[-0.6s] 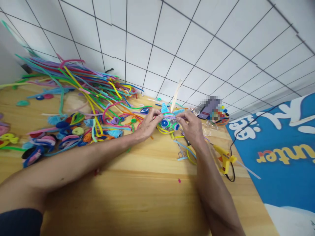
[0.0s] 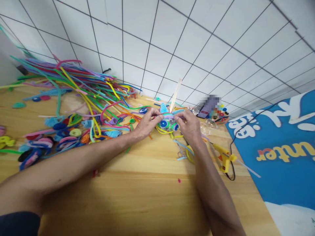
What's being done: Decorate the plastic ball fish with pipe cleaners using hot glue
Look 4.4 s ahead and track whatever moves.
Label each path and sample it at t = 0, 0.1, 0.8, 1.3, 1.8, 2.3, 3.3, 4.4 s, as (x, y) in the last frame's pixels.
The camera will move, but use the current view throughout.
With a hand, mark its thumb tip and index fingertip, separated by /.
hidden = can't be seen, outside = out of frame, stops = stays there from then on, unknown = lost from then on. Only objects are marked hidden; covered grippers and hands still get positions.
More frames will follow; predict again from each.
right hand: (176, 117)/(174, 119) (176, 117)/(173, 119) (177, 118)/(174, 119) (176, 121)/(178, 123) (176, 123)/(178, 125) stops

